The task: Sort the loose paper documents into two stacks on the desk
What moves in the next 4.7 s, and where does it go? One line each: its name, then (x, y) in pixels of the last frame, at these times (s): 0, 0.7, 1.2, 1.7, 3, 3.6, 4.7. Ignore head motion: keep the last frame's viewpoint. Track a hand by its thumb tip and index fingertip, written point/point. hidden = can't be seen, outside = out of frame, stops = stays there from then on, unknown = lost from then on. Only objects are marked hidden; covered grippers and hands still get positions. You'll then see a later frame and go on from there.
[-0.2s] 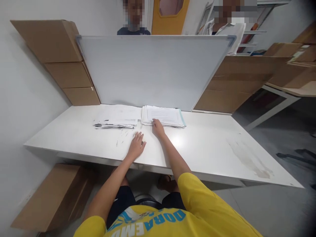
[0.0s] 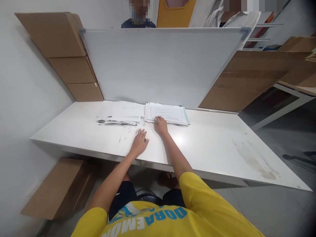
small white slip with faint stamp: (126, 111) (126, 111) (126, 111) (130, 115) (163, 152) (185, 170) (185, 174)
left hand: (147, 140)/(147, 132) (149, 142)/(150, 135) (152, 146)/(154, 141) (152, 146)/(154, 141) (151, 143)/(152, 137) (159, 171)/(162, 172) (168, 189)/(167, 198)
right hand: (156, 123)/(154, 119) (155, 126)/(157, 120) (135, 121)/(137, 115) (138, 123)/(138, 117) (183, 157)/(179, 154) (204, 187)/(198, 178) (204, 179)/(207, 184)

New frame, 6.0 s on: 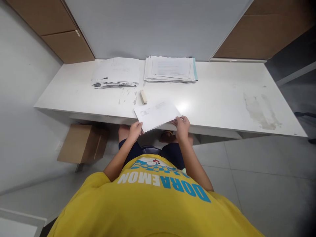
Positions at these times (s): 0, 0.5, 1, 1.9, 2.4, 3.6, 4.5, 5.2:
small white slip with faint stamp: (157, 115) (159, 112) (160, 110) (163, 108) (163, 108) (168, 68) (168, 68) (171, 68)
left hand: (144, 121)/(142, 128) (144, 119)/(145, 119) (145, 117)/(139, 106) (150, 105)/(151, 95) (148, 106)/(151, 98) (145, 107)/(150, 99) stops
right hand: (176, 115)/(180, 118) (178, 115)/(182, 116) (180, 113)/(181, 111) (182, 111)/(183, 108) (183, 110)/(182, 108) (178, 75)/(183, 67) (163, 77)/(169, 74) (171, 83)/(175, 77)

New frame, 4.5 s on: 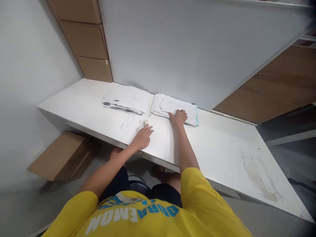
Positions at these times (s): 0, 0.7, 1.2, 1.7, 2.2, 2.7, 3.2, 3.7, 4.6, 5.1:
large thin white sheet: (128, 99) (128, 99) (128, 99) (127, 96) (125, 100) (126, 98) (127, 101) (137, 137) (146, 143) (115, 129)
large sheet with black-stained edge: hidden hidden hidden hidden hidden hidden (132, 111) (118, 135) (125, 139) (150, 145)
left hand: (149, 138)/(154, 132) (150, 139)/(154, 131) (142, 115)/(144, 106) (142, 102)/(146, 98) (145, 113)/(140, 101) (142, 102)/(139, 96) (127, 111)/(133, 106) (127, 156)/(131, 150) (134, 166)/(142, 158) (104, 130)/(101, 121)
right hand: (171, 113)/(176, 112) (177, 121)/(182, 117) (171, 129)/(179, 126) (171, 128)/(179, 125) (172, 129)/(179, 126) (171, 128)/(179, 125) (171, 128)/(179, 125) (155, 150)/(151, 154) (154, 154)/(147, 147) (159, 156)/(156, 153)

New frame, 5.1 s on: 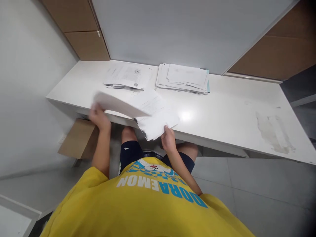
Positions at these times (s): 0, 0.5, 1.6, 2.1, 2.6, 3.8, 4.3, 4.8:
large thin white sheet: (120, 105) (112, 32) (126, 73) stops
large sheet with black-stained edge: (157, 117) (178, 122) (213, 131) (249, 127) hidden (148, 118) (154, 117) (153, 117)
small sheet printed with tables: hidden (151, 110) (167, 109) (173, 110) (166, 108) (170, 100) (175, 103) (159, 84)
left hand: (110, 107)/(105, 99) (139, 86)/(136, 77) (150, 109)/(146, 108) (144, 122)/(142, 123) (141, 117)/(137, 119) (126, 119)/(125, 119) (131, 120)/(130, 120) (131, 123)/(128, 129)
right hand: (166, 125)/(163, 124) (201, 133)/(194, 132) (226, 144)/(224, 146) (273, 141)/(275, 141) unknown

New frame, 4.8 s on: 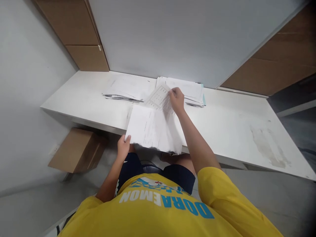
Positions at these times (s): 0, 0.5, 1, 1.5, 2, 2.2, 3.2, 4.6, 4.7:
large sheet with black-stained edge: (153, 130) (155, 139) (167, 140) (167, 147) (168, 139) (171, 137) (173, 133) (180, 89) (180, 86)
small sheet printed with tables: (159, 97) (128, 98) stops
left hand: (131, 136)/(128, 142) (141, 144)/(140, 141) (148, 148)/(147, 142) (141, 155)/(143, 151) (146, 141)/(145, 142) (148, 140)/(148, 143) (154, 116)/(156, 110) (157, 118)/(158, 111) (158, 118)/(159, 112)
right hand: (169, 92)/(169, 93) (132, 80)/(135, 74) (203, 145)/(199, 145) (195, 156)/(194, 152) (193, 146)/(192, 140) (195, 144)/(193, 139) (199, 136)/(196, 133) unknown

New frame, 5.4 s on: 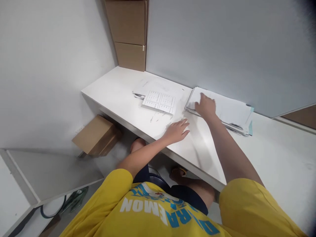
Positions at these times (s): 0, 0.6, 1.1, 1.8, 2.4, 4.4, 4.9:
small sheet printed with tables: (159, 101) (165, 93) (166, 90) (204, 143) (214, 157) (205, 152) (205, 152)
left hand: (189, 130)/(189, 124) (185, 131)/(188, 122) (182, 131)/(185, 128) (187, 128)/(189, 119) (195, 159)/(198, 147) unknown
right hand: (196, 102)/(200, 94) (183, 100)/(179, 94) (161, 104)/(165, 94) (228, 165)/(219, 155) (209, 178)/(210, 168) unknown

